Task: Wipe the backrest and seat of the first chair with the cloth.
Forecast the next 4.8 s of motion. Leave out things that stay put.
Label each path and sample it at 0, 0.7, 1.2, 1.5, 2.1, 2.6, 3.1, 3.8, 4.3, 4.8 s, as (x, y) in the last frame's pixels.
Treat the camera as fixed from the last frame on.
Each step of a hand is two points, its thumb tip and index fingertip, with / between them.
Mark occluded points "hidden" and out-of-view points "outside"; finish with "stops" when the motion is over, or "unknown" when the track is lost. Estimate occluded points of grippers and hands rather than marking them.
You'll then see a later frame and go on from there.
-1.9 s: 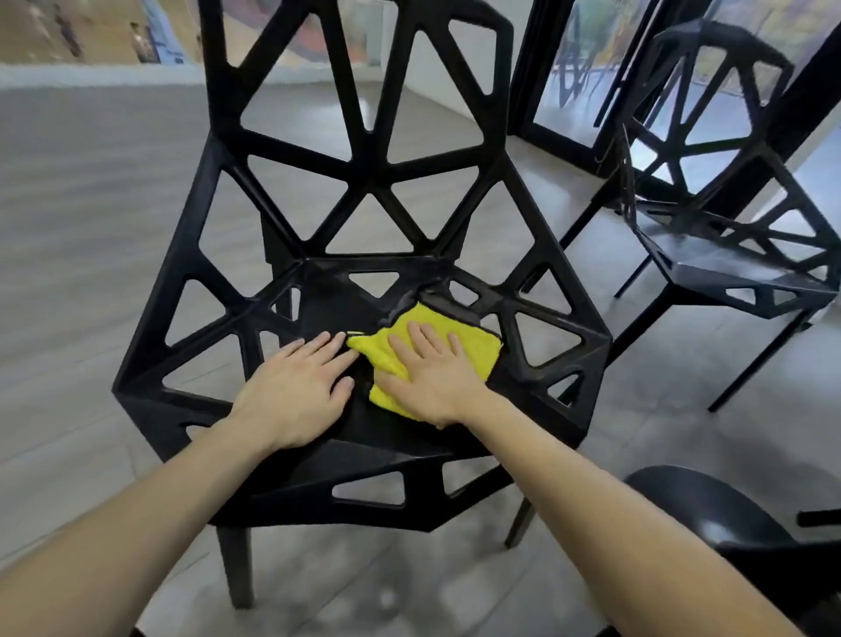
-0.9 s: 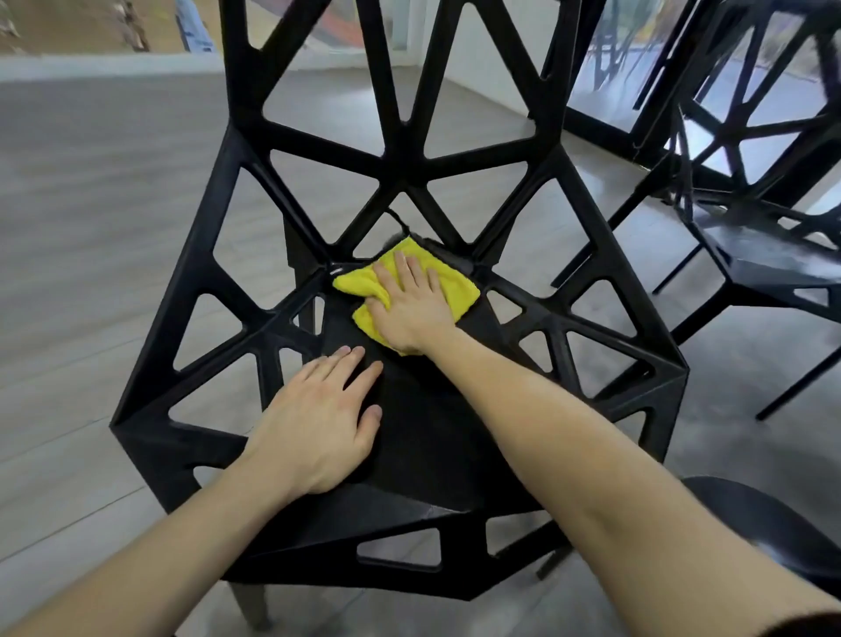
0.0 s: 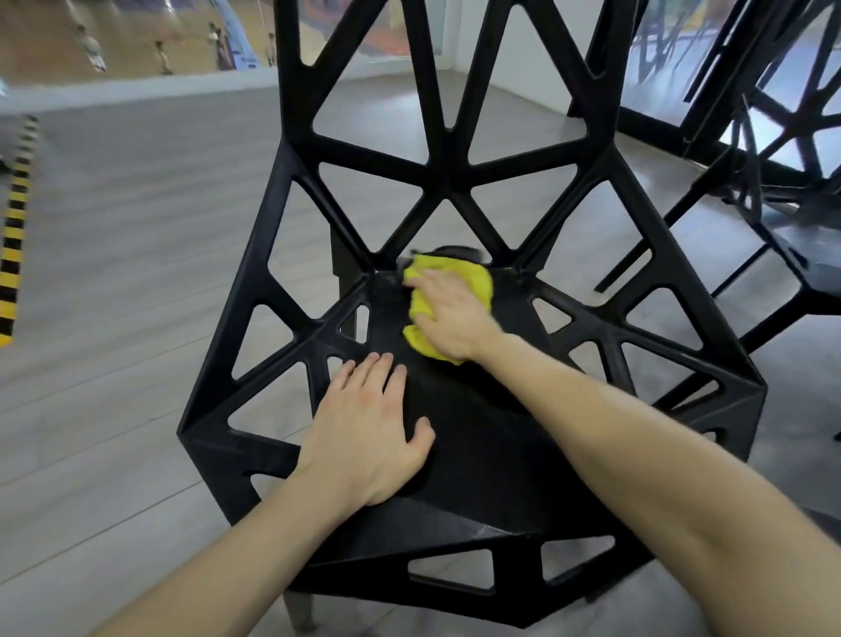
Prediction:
yellow and grey cloth: (447, 299) (536, 320) (597, 352) (653, 401) (711, 467) (543, 517) (569, 519) (661, 456) (454, 440) (418, 371)
black lattice chair: (449, 302) (449, 302) (449, 302) (449, 302) (449, 302) (449, 302) (466, 305) (476, 317) (481, 310) (481, 301)
left hand: (425, 415)/(400, 362) (431, 413)/(417, 362) (438, 412)/(417, 360) (440, 415)/(420, 361) (438, 411)/(417, 361) (461, 421)/(443, 368) (485, 409)/(467, 366) (383, 405)/(375, 406) (304, 281)/(312, 290) (290, 288)/(315, 302)
right hand: (417, 318)/(412, 294) (510, 344)/(519, 310) (566, 381)/(565, 339) (631, 429)/(626, 384) (607, 502)/(619, 441) (519, 547)/(535, 469) (509, 539)/(519, 476) (615, 466)/(633, 433) (409, 447)/(438, 384) (380, 377)/(396, 331)

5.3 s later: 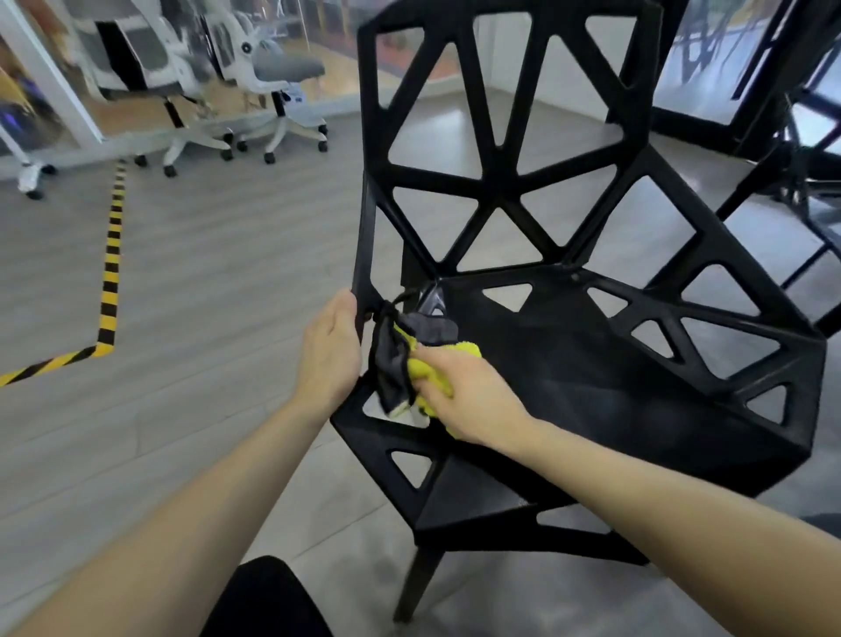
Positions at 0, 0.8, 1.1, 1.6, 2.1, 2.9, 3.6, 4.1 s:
yellow and grey cloth: (419, 364) (373, 198) (414, 223) (399, 200) (405, 342) (360, 421) (434, 400) (492, 451)
left hand: (346, 293)/(369, 304) (347, 306)/(374, 315) (349, 295)/(373, 317) (343, 297)/(369, 317) (334, 309)/(367, 327) (354, 312)/(363, 332) (354, 319)/(357, 346) (339, 335)/(383, 352)
right hand: (423, 384)/(408, 368) (373, 196)/(363, 176) (423, 201)/(411, 180) (397, 169)/(388, 166) (386, 369)/(385, 320) (334, 522)/(324, 488) (429, 431)/(418, 404) (457, 474)/(453, 441)

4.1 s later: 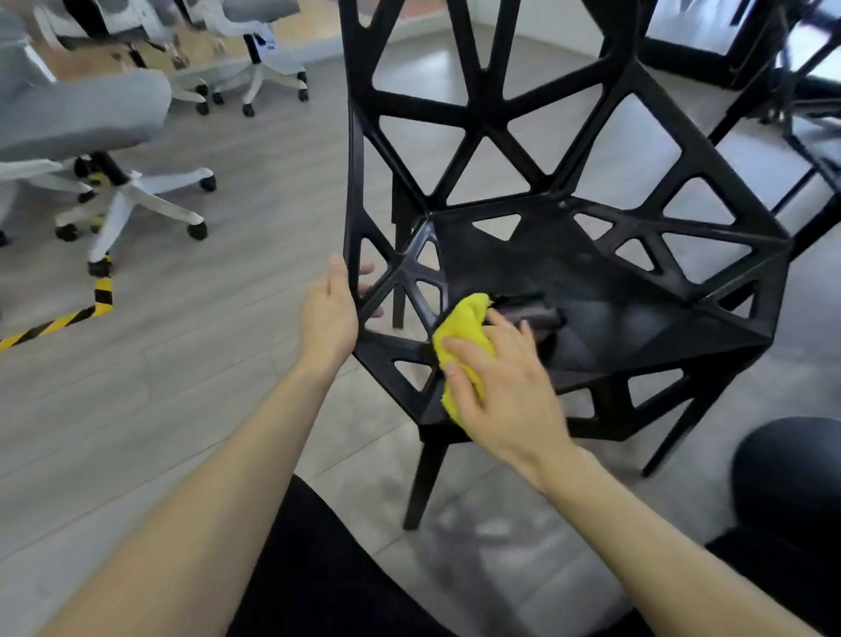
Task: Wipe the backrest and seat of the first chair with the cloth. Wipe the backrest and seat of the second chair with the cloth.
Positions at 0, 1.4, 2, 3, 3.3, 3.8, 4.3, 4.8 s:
yellow and grey cloth: (484, 348) (534, 275) outside hidden hidden hidden hidden hidden
black lattice chair: (513, 239) (550, 236) (530, 245) (797, 291) stops
left hand: (337, 252)/(379, 270) (431, 224)/(408, 228) (451, 431)/(377, 376) unknown
right hand: (453, 368)/(448, 344) (523, 308)/(508, 275) outside unknown

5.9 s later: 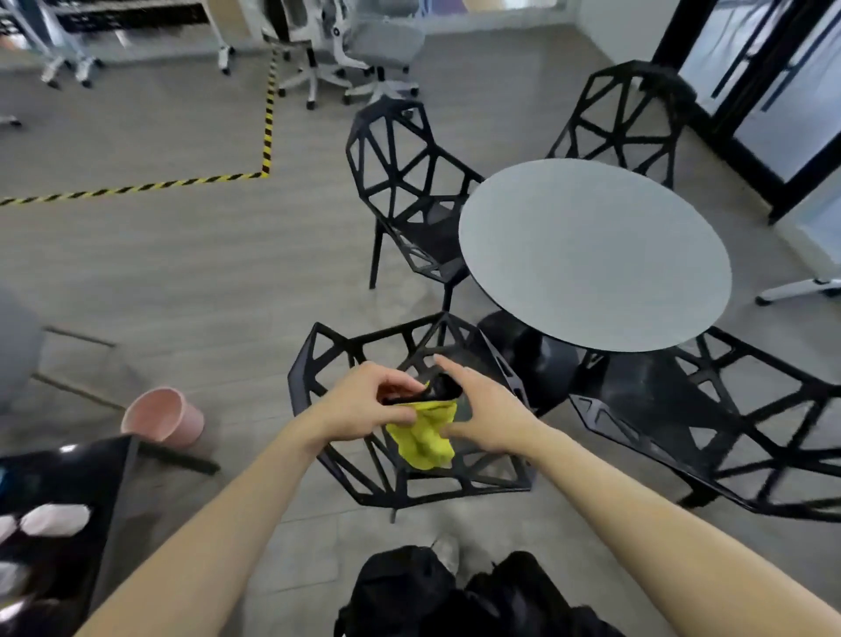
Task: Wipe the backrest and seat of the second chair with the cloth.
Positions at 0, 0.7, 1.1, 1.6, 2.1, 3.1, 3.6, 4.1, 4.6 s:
yellow and grey cloth: (423, 423) (418, 392) (494, 395) (453, 329) (433, 390) (317, 440) (319, 456) (354, 459) (352, 423)
left hand: (413, 421)/(424, 396) (366, 399)/(364, 387) (437, 376)/(439, 376) (388, 327)/(355, 301) (357, 398)/(362, 387) (290, 381)/(289, 399) (294, 382)/(290, 396) (291, 378)/(298, 394) (276, 384)/(267, 381)
right hand: (442, 435)/(433, 373) (456, 363)/(460, 353) (505, 379)/(495, 380) (506, 280)/(483, 264) (456, 324)/(446, 336) (298, 462)/(327, 422) (302, 475)/(317, 437) (343, 470)/(358, 431) (346, 430)/(349, 408)

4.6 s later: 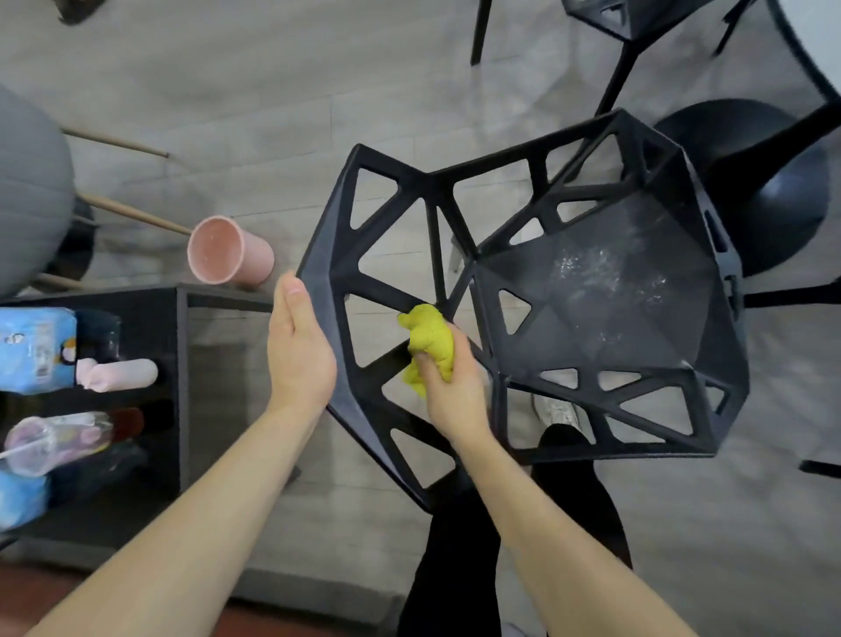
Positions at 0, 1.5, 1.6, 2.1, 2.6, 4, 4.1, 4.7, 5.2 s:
yellow and grey cloth: (427, 345) (434, 303) (435, 309) (401, 171) (406, 149) (454, 294) (462, 329) (404, 398) (466, 487)
left hand: (284, 284)/(279, 267) (277, 282)/(300, 265) (276, 285)/(299, 268) (282, 288)/(298, 268) (282, 288)/(299, 265) (276, 287)/(300, 268) (279, 287)/(301, 268) (280, 287)/(290, 272) (281, 291)/(313, 323)
right hand: (418, 355)/(422, 318) (425, 316)/(440, 288) (424, 322)/(434, 294) (392, 159)/(415, 152) (401, 145)/(422, 120) (449, 313)/(448, 278) (459, 343)/(455, 309) (404, 424)/(388, 380) (456, 488)/(444, 458)

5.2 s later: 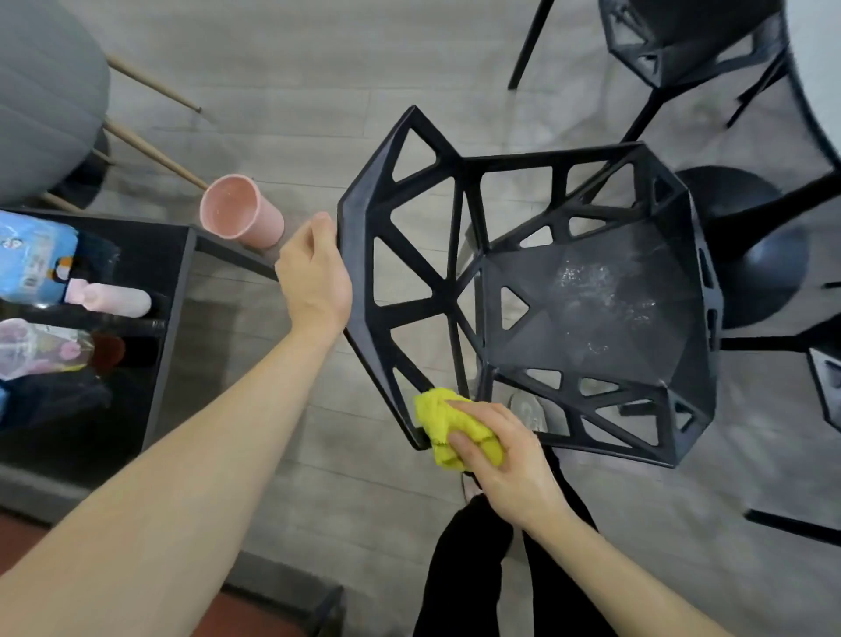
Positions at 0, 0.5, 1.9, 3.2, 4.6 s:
yellow and grey cloth: (455, 429) (443, 362) (455, 382) (798, 566) outside
black lattice chair with dusty seat: (523, 302) (523, 302) (523, 302) (532, 326) outside
left hand: (319, 218)/(338, 258) (324, 277)/(343, 256) (316, 282)/(322, 257) (661, 451)/(620, 430) outside
right hand: (445, 431)/(439, 400) (447, 357)/(447, 329) (457, 393)/(447, 367) (791, 552)/(798, 541) outside

